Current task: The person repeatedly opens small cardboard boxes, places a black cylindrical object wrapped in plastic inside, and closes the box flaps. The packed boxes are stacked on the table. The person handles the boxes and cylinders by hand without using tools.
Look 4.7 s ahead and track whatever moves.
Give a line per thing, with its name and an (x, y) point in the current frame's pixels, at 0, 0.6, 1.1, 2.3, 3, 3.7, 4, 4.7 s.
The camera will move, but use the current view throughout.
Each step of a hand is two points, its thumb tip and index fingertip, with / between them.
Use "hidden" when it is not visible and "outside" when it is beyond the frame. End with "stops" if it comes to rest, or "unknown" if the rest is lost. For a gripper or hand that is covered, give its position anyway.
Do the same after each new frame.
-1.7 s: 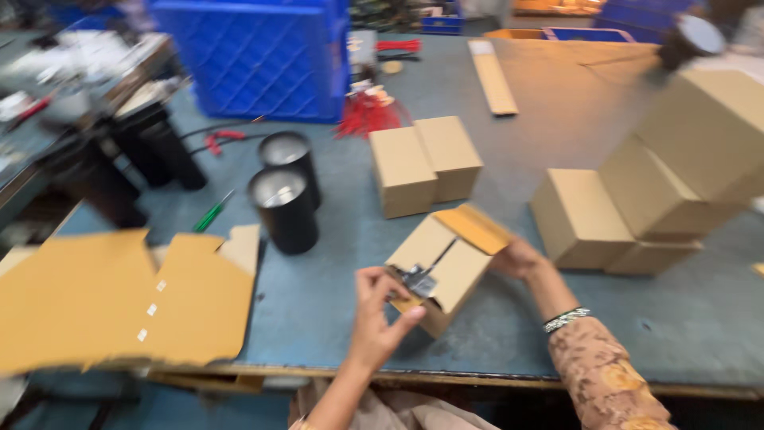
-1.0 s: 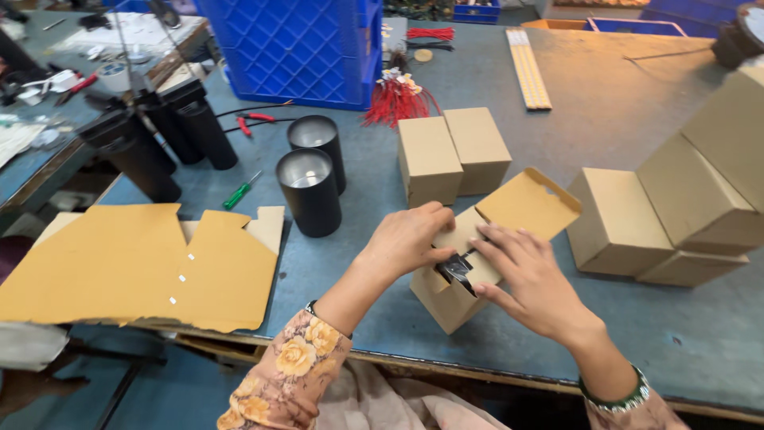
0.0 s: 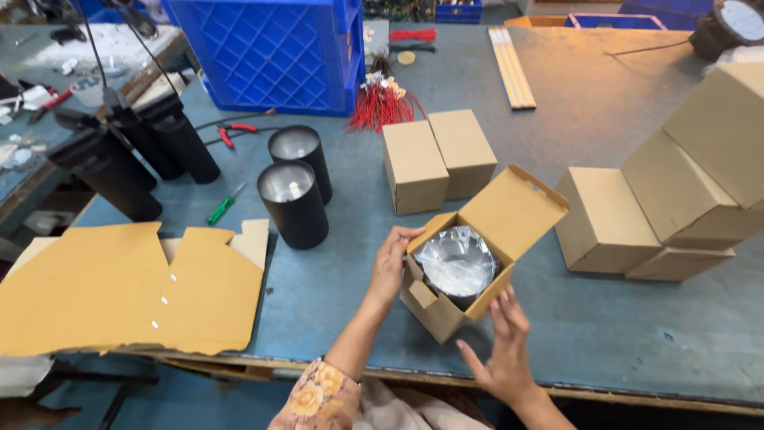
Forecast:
small cardboard box: (460, 275) (468, 272) (460, 280) (465, 289) (465, 309) (469, 308) (468, 307) (533, 270)
black metal cylinder: (458, 263) (472, 255) (472, 264) (471, 279) (401, 349) (406, 338) (396, 341) (266, 264)
clear plastic bag: (456, 259) (470, 250) (471, 256) (475, 273) (398, 343) (407, 333) (389, 324) (542, 238)
left hand: (406, 239)/(423, 235) (442, 258)/(447, 242) (464, 270)/(454, 261) (452, 317)/(493, 253) (401, 322)/(413, 312) (432, 325)/(431, 301) (397, 343)/(399, 324) (259, 278)/(254, 269)
right hand: (461, 341)/(497, 301) (537, 255)/(532, 234) (492, 282)/(487, 262) (467, 329)/(508, 242) (435, 370)/(407, 289) (433, 361)/(404, 274) (435, 363)/(403, 279) (545, 290)/(575, 255)

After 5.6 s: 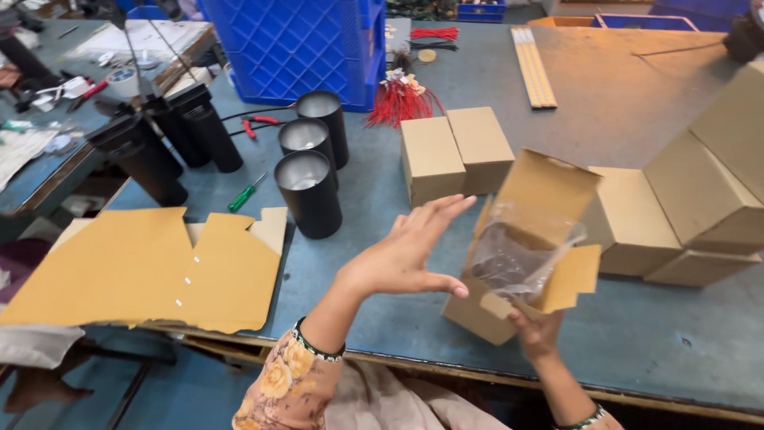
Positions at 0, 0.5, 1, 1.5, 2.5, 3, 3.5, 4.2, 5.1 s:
small cardboard box: (513, 275) (472, 294) (420, 302) (440, 288) (439, 290) (443, 290) (447, 281) (449, 278) (444, 288)
clear plastic bag: (523, 253) (493, 284) hidden hidden hidden hidden hidden hidden hidden
left hand: (457, 294)/(459, 197) (459, 281)/(454, 288) (470, 262)/(465, 239) (453, 317)/(446, 303) (440, 321)/(439, 304) (438, 325)/(432, 310) (438, 313)/(430, 312) (443, 322)/(434, 302) (427, 310)/(429, 302)
right hand: (511, 315)/(538, 279) (470, 321)/(490, 280) (431, 301)/(443, 257) (466, 321)/(464, 287) (458, 319)/(450, 307) (472, 333)/(462, 308) (462, 349)/(467, 315) (451, 320)/(461, 310) (441, 332)/(436, 264)

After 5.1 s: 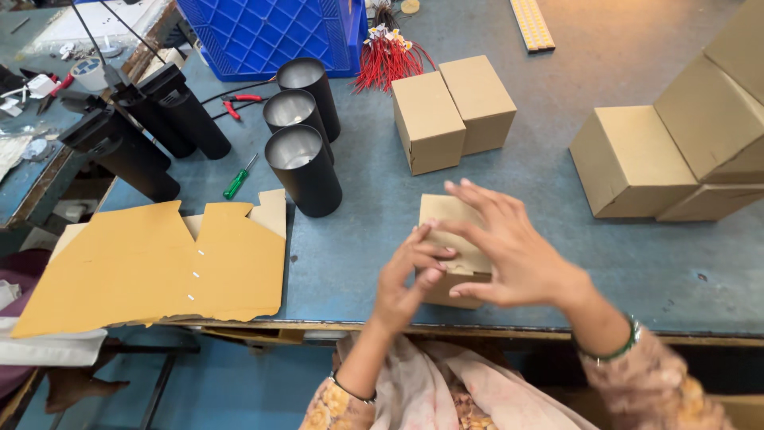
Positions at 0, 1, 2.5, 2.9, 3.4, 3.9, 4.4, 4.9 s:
small cardboard box: (454, 248) (528, 77) (529, 90) stops
small cardboard box: (630, 161) (630, 161) (638, 192) (612, 175) (533, 227) (526, 232) (495, 234) (484, 245)
left hand: (438, 272)/(439, 264) (401, 280)/(396, 273) (398, 275)/(395, 271) (406, 287)/(406, 280) (424, 281)/(418, 265) (512, 285)/(513, 255) (476, 261)/(460, 229) (473, 270)/(452, 250)
right hand: (455, 292)/(443, 224) (510, 113)/(553, 70) (576, 248)/(641, 207) (579, 217)/(673, 154) (555, 191)/(543, 176) (564, 210)/(551, 193) (503, 226)/(514, 194) (495, 236)/(497, 183)

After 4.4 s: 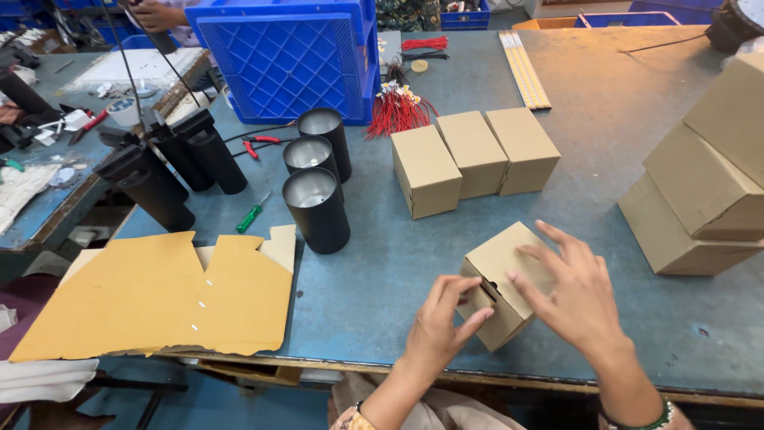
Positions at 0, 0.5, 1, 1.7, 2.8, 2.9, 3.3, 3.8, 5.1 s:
small cardboard box: (511, 284) (503, 296) (527, 290) (510, 299) (462, 304) (457, 301) (458, 313) (462, 321) (464, 311)
black metal cylinder: hidden hidden hidden hidden (460, 297) (454, 292) (460, 295) (473, 313) (468, 308)
clear plastic bag: hidden hidden (509, 290) (515, 296) (460, 291) (454, 287) (461, 290) (474, 306) (474, 302)
left hand: (489, 310)/(473, 278) (486, 319)/(465, 298) (491, 327)/(470, 309) (512, 292)/(491, 258) (392, 294)/(411, 289) (392, 292)/(404, 285) (449, 309)/(450, 306) (455, 320)/(455, 312) (498, 276)/(498, 269)
right hand: (514, 276)/(523, 247) (506, 286)/(506, 236) (589, 214)/(583, 197) (534, 291)/(518, 269) (486, 345)/(505, 306) (489, 340)/(503, 306) (468, 310)/(452, 290) (506, 333)/(510, 326) (559, 305)/(562, 292)

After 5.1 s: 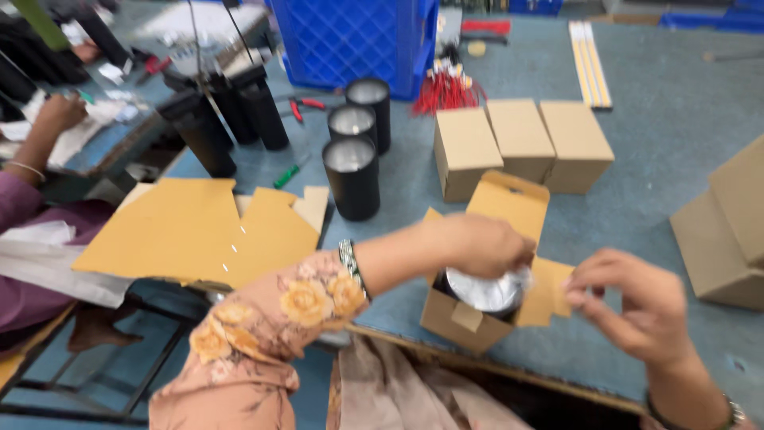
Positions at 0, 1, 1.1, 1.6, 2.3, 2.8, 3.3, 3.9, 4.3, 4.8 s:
small cardboard box: (477, 296) (494, 288) (500, 284) (493, 279) (544, 275) (540, 280) (449, 273) (462, 276) (465, 265) (456, 259)
black metal cylinder: (482, 290) (456, 271) (460, 272) (429, 182) (387, 220) (394, 141) (397, 147) stops
clear plastic bag: (489, 287) (447, 275) (453, 275) (497, 239) (587, 229) (580, 231) (451, 290) (447, 280) hidden hidden
left hand: (518, 265)/(519, 259) (463, 309)/(454, 293) (456, 307)/(441, 291) (385, 215)/(376, 201) (380, 220)/(374, 215) (441, 150)/(422, 104) (446, 285)/(456, 279) (419, 251)/(391, 205) (496, 321)/(488, 270) (481, 314)/(477, 292)
right hand: (576, 299)/(581, 287) (466, 322)/(495, 248) (472, 328)/(501, 244) (487, 296)/(515, 249) (536, 301)/(559, 278) (532, 304)/(549, 289) (443, 322)/(482, 255) (464, 313)/(495, 260) (529, 299)/(547, 221) (476, 259)/(476, 240)

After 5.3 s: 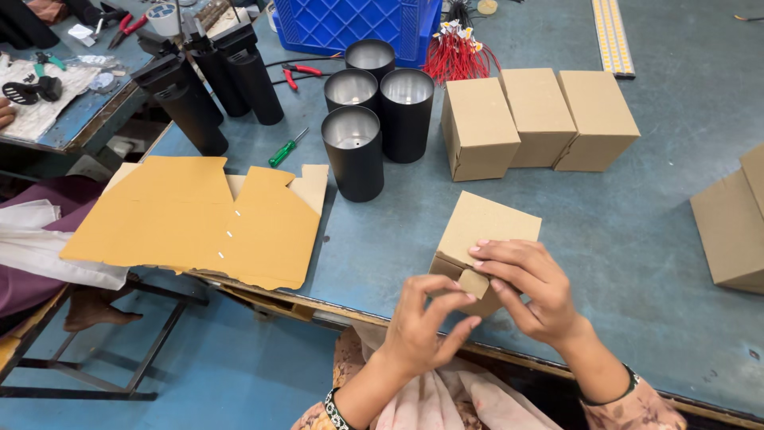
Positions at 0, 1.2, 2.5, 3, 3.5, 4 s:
small cardboard box: (485, 251) (490, 241) (485, 236) (491, 238) (523, 259) (756, 9)
left hand: (474, 320)/(467, 296) (459, 262)/(453, 239) (478, 297)/(451, 275) (470, 282)/(431, 226) (420, 266)/(415, 237) (435, 274)/(430, 262)
right hand: (489, 281)/(480, 265) (472, 287)/(477, 273) (506, 280)/(486, 265) (500, 284)/(486, 269) (495, 288)/(482, 215) (660, 88)/outside

